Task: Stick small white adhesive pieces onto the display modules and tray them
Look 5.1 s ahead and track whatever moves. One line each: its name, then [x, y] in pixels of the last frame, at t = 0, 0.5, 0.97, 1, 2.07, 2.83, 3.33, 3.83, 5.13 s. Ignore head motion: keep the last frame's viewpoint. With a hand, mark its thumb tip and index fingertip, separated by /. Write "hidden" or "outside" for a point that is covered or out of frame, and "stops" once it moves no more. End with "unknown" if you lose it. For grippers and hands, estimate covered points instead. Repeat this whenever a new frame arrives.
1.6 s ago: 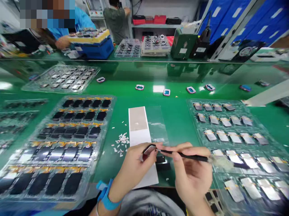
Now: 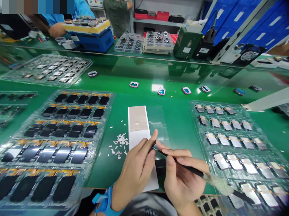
black tweezers with wrapped handle: [200, 173] [197, 173] [198, 170] [198, 170] [200, 168] [284, 120] [247, 111] [238, 109] [191, 157]
silver-backed display module: [152, 147] [151, 147] [150, 148] [150, 148] [151, 151] [262, 116] [240, 112] hidden [241, 113]
silver-backed display module: [230, 110] [230, 110] [230, 110] [230, 110] [230, 110] [230, 110] [230, 110] [232, 111] [161, 162]
right hand: [169, 156]/[180, 162] [167, 157]/[177, 164] [171, 157]/[180, 163] [172, 156]/[181, 162] [179, 158]/[186, 160] [253, 118]/[259, 121] [239, 111]/[243, 110] [230, 108]/[233, 106] [176, 158]/[178, 156]

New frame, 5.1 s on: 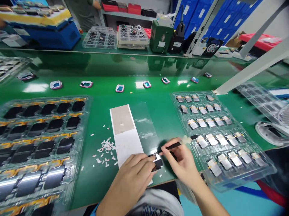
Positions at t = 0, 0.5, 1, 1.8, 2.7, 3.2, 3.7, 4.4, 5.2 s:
black tweezers with wrapped handle: [177, 145] [185, 143] [195, 174] [190, 172] [179, 158] [213, 92] [208, 94] [208, 95] [179, 147]
silver-backed display module: [151, 157] [152, 157] [146, 157] [146, 155] [144, 158] [204, 96] hidden hidden [203, 99]
silver-backed display module: [195, 98] [195, 98] [195, 98] [195, 98] [195, 98] [195, 98] [195, 98] [194, 101] [152, 157]
left hand: [154, 170]/[157, 169] [153, 165]/[156, 163] [147, 158]/[154, 139] [145, 157]/[152, 136] [148, 157]/[153, 137] [130, 144]/[122, 128] [135, 143]/[124, 130] [139, 148]/[135, 135] [149, 173]/[154, 175]
right hand: [164, 149]/[166, 147] [173, 146]/[176, 145] [169, 164]/[176, 167] [165, 161]/[172, 166] [162, 158]/[157, 156] [206, 94]/[207, 94] [200, 97]/[201, 94] [192, 99]/[191, 100] [168, 149]/[167, 150]

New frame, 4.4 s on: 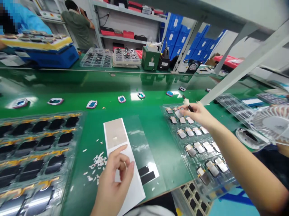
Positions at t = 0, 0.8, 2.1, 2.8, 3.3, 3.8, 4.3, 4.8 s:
black tweezers with wrapped handle: [190, 107] [168, 157] [175, 170] [171, 177] [169, 174] stops
silver-backed display module: [179, 113] [144, 170] [137, 170] [133, 167] [133, 165] stops
left hand: [131, 161]/[127, 148] [141, 187]/[146, 189] [140, 170]/[147, 160] [135, 167]/[141, 148] [135, 169]/[138, 146] stops
right hand: [177, 111]/[177, 112] [158, 160]/[157, 161] [158, 167]/[162, 171] [150, 169]/[155, 174] [150, 167]/[154, 171] stops

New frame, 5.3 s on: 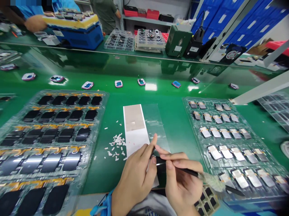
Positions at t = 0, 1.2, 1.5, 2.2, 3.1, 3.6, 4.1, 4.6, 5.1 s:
black tweezers with wrapped handle: [196, 174] [205, 167] [194, 180] [218, 101] [201, 138] [200, 154] [188, 154] [192, 153] [210, 175]
silver-backed display module: [153, 151] [155, 153] [163, 164] hidden [211, 107] stops
silver-backed display module: [202, 105] [202, 105] [202, 105] [202, 105] [174, 142] [154, 179] [161, 161] [160, 160] [154, 156]
left hand: [153, 157]/[158, 135] [154, 158]/[161, 138] [159, 163]/[163, 138] [128, 150]/[119, 134] [152, 162]/[149, 147] [154, 176]/[157, 182] [163, 176]/[164, 178] [161, 173]/[164, 175] [155, 158]/[160, 157]
right hand: [170, 159]/[177, 165] [185, 157]/[184, 157] [174, 159]/[174, 162] [208, 103]/[210, 100] [180, 139]/[182, 140] [190, 152]/[179, 158] [175, 155]/[178, 154] [180, 153]/[184, 154] [186, 165]/[196, 170]

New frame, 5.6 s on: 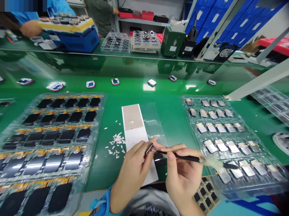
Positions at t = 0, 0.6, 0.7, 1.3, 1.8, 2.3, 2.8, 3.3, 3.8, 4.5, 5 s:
black tweezers with wrapped handle: [194, 159] [191, 163] [191, 164] [189, 165] [189, 164] [194, 155] [213, 102] [204, 95] [193, 99] [189, 156] [198, 147]
silver-backed display module: [149, 149] [148, 150] [148, 149] [148, 148] [148, 147] [149, 150] [198, 103] [196, 102] [197, 102] stops
silver-backed display module: [189, 102] [189, 102] [189, 102] [189, 102] [189, 102] [189, 102] [189, 102] [189, 102] [190, 103] [163, 153] [157, 155]
left hand: [152, 149]/[158, 140] [150, 151]/[156, 134] [150, 152]/[155, 132] [147, 151]/[154, 132] [148, 152]/[154, 132] [149, 153]/[154, 135] [148, 147]/[138, 126] [148, 145]/[138, 126] [153, 149]/[146, 127] [159, 160]/[158, 151] [154, 158]/[154, 163]
right hand: [172, 151]/[178, 155] [170, 154]/[176, 158] [169, 155]/[175, 159] [167, 154]/[174, 158] [165, 154]/[170, 158] [174, 149]/[168, 149] [197, 105]/[197, 108] [195, 100]/[196, 99] [188, 101]/[192, 101] [167, 156]/[173, 157] [190, 145]/[177, 150]

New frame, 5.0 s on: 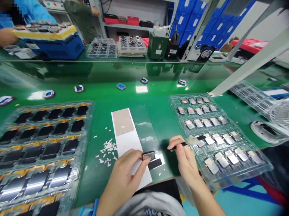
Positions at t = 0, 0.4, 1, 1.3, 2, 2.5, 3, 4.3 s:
black tweezers with wrapped handle: [185, 143] [174, 145] [174, 144] [173, 144] [187, 153] [182, 155] [176, 156] [175, 149]
silver-backed display module: [149, 156] [151, 156] [151, 155] [151, 155] [144, 154] [139, 150] stops
left hand: [146, 159]/[147, 165] [151, 168]/[155, 173] [152, 166]/[156, 169] [153, 166]/[157, 169] [145, 154]/[148, 153] [141, 149]/[145, 131] stops
right hand: [178, 143]/[167, 149] [162, 149]/[163, 147] [163, 147]/[165, 145] [161, 147]/[164, 146] [169, 153]/[175, 153] [159, 152]/[165, 153] [155, 150]/[161, 153] [157, 145]/[163, 148]

